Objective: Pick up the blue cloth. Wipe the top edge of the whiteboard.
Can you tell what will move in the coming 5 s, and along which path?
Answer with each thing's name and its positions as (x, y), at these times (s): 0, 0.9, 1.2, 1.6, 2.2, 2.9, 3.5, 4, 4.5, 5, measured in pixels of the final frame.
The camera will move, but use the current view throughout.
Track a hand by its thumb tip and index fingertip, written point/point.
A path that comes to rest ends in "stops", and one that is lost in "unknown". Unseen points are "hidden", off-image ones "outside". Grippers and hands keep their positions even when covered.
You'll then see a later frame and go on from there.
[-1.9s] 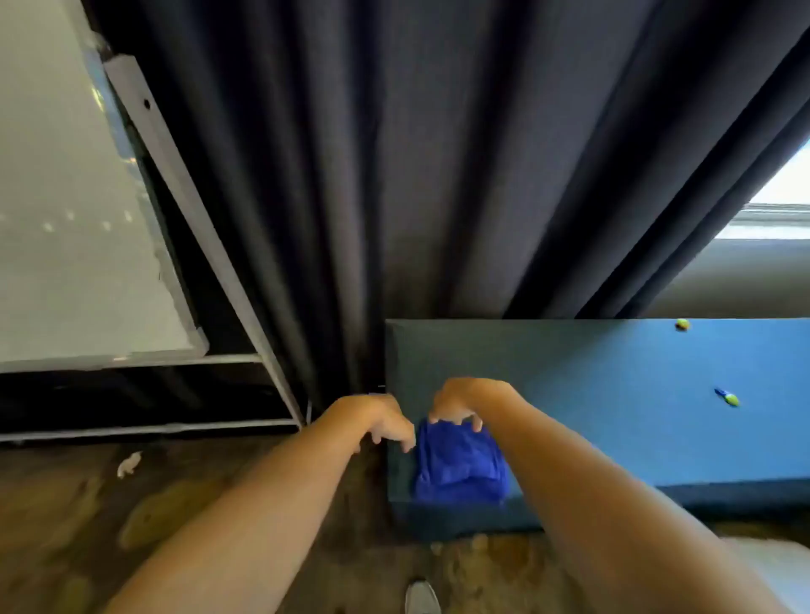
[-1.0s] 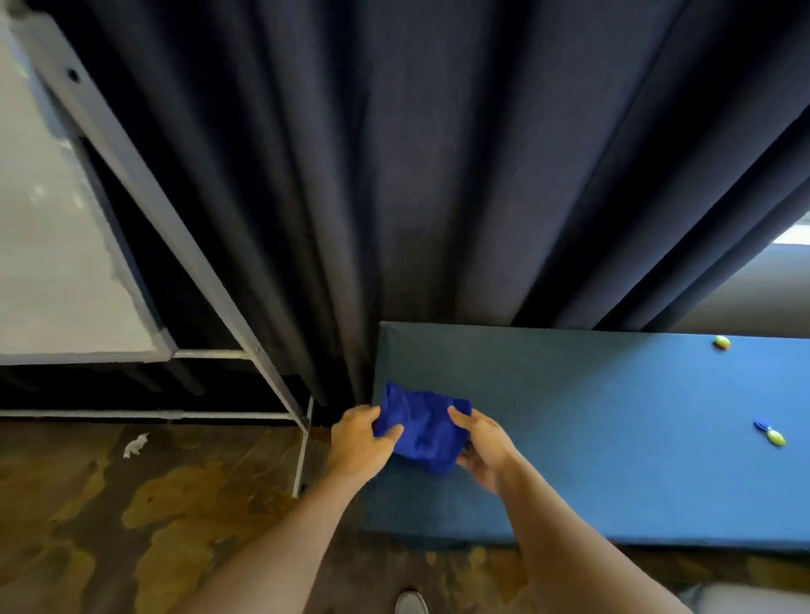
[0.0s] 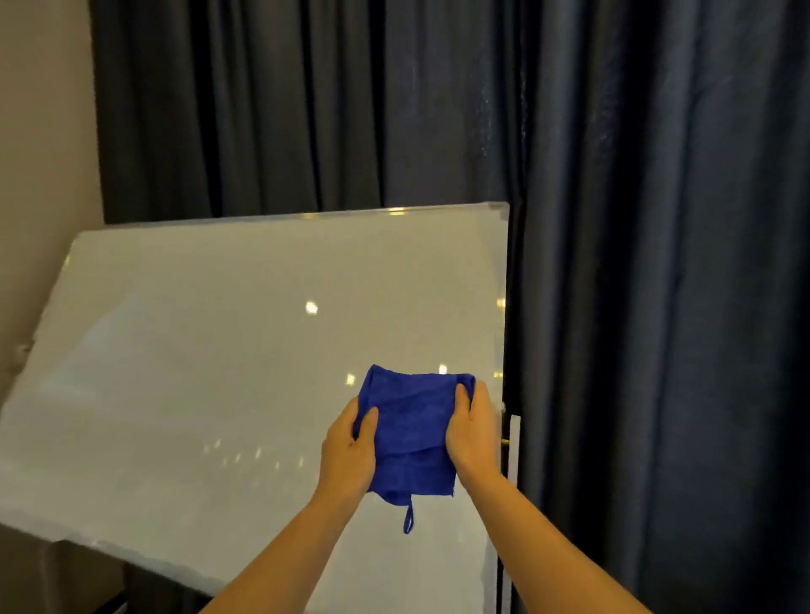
blue cloth: (413, 430) (318, 234) (308, 239) (301, 237) (310, 230) (375, 225) (382, 227) (382, 225) (409, 227) (426, 218)
left hand: (373, 406)/(381, 399) (304, 215)/(307, 209) (297, 218)/(297, 214) (301, 212)/(302, 210) (294, 199)/(293, 209) (282, 206)/(278, 225) (283, 217)/(288, 204) (300, 223)/(296, 204) (303, 233)/(300, 210) (320, 235)/(317, 210)
right hand: (460, 387)/(451, 393) (341, 203)/(344, 210) (324, 224)/(337, 207) (311, 234)/(310, 223) (306, 221)/(320, 200) (360, 211)/(374, 197) (370, 223)/(383, 204) (370, 224)/(384, 204) (396, 225)/(413, 209) (413, 218)/(429, 201)

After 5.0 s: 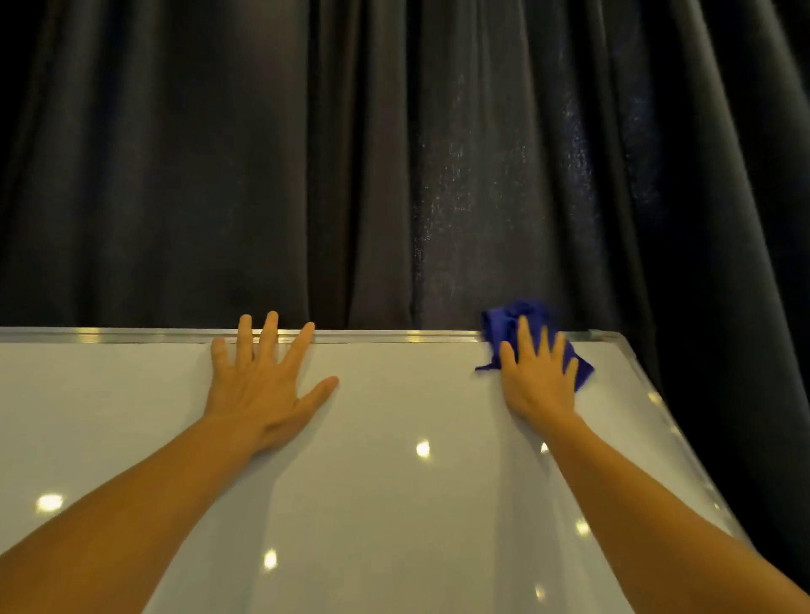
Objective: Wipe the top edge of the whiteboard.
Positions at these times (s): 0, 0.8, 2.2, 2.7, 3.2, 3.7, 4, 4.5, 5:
blue cloth: (533, 347) (640, 368) outside outside outside outside outside outside outside
left hand: (330, 376)/(305, 319) (584, 384)/(557, 328) (748, 542)/(686, 511) outside/(746, 581) outside outside outside outside outside
right hand: (506, 345)/(525, 319) (631, 381)/(652, 353) outside/(777, 606) outside outside outside outside outside outside

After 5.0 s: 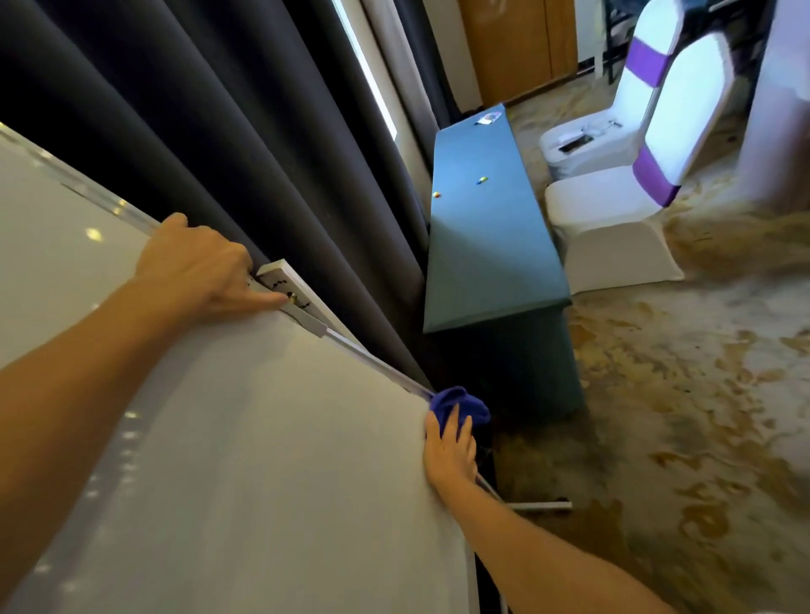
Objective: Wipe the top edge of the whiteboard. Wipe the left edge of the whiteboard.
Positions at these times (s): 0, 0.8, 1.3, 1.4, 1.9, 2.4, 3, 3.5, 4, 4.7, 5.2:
blue cloth: (458, 414) (445, 486) (439, 532) (456, 502) (463, 460) (503, 484) (468, 519) (434, 576) outside outside outside
left hand: (299, 293)/(235, 286) (272, 306)/(203, 305) (275, 310)/(206, 303) (283, 299)/(226, 282) (380, 494)/(407, 525) (481, 535)/(480, 530) (452, 509)/(439, 521) outside/(489, 613) (479, 588)/(447, 559) (518, 583)/(498, 567) (527, 586)/(498, 567)
right hand: (431, 417)/(457, 405) (418, 453)/(428, 455) (431, 483)/(429, 500) (445, 446)/(440, 468) (440, 422)/(422, 459) (479, 447)/(462, 498) (409, 549)/(406, 594) unknown

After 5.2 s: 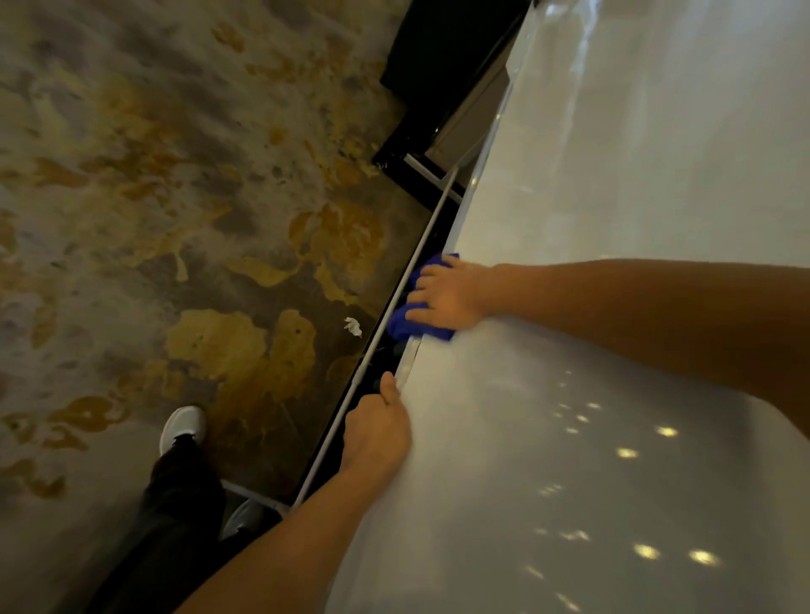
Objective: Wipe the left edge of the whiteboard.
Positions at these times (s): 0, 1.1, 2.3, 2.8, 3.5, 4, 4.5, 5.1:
blue cloth: (424, 301) (471, 200) (523, 87) (544, 48) (548, 44) (548, 18) (548, 6) outside
left hand: (383, 371)/(387, 406) (432, 242)/(462, 283) (486, 144)/(478, 189) (500, 115)/(494, 158) (514, 58)/(526, 89) (361, 2)/(378, 33) (542, 7)/(547, 29) (565, 1)/(560, 20)
right hand: (415, 316)/(414, 303) (447, 209)/(451, 201) (513, 92)/(511, 80) (515, 60)/(526, 49) (534, 48)/(522, 51) (535, 18)/(535, 17) (534, 1)/outside outside

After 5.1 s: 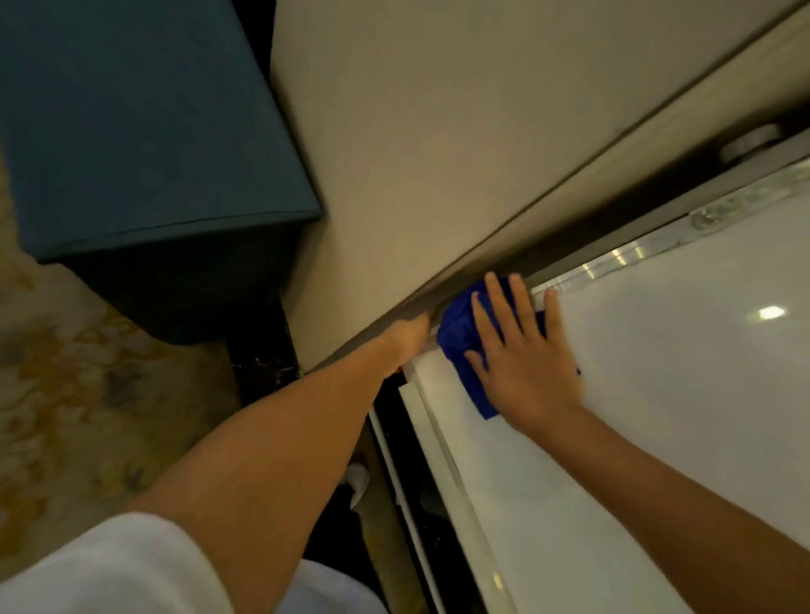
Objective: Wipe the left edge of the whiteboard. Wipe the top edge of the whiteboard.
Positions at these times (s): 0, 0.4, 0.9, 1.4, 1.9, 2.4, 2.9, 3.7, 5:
blue cloth: (494, 342) (560, 312) (794, 259) outside outside outside outside hidden hidden
right hand: (468, 344)/(480, 293) (537, 313)/(567, 251) (736, 252)/outside outside outside unknown

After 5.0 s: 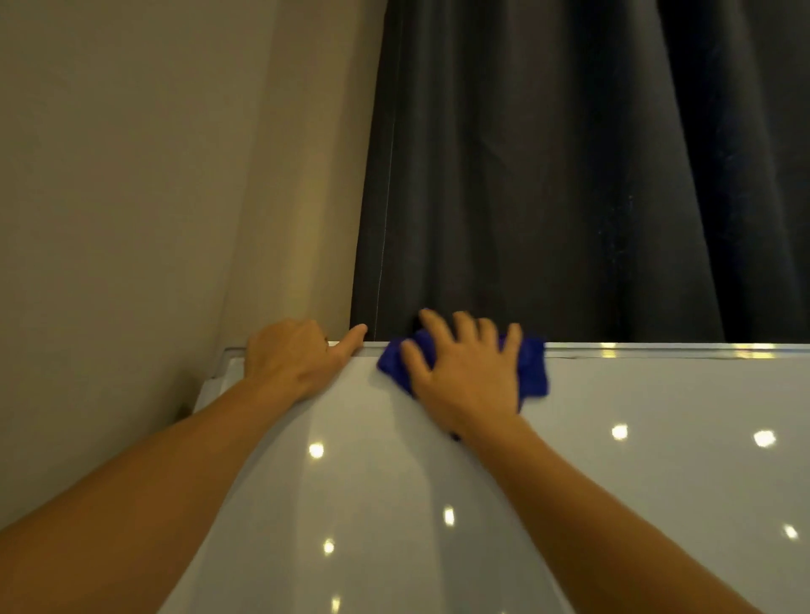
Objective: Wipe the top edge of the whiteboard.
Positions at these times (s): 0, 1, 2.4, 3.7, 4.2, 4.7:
blue cloth: (463, 373) (666, 381) outside outside outside outside
left hand: (364, 328)/(313, 369) (485, 366)/(437, 328) (796, 414)/(715, 346) outside outside outside
right hand: (410, 342)/(429, 312) (600, 379)/(627, 331) outside outside outside outside

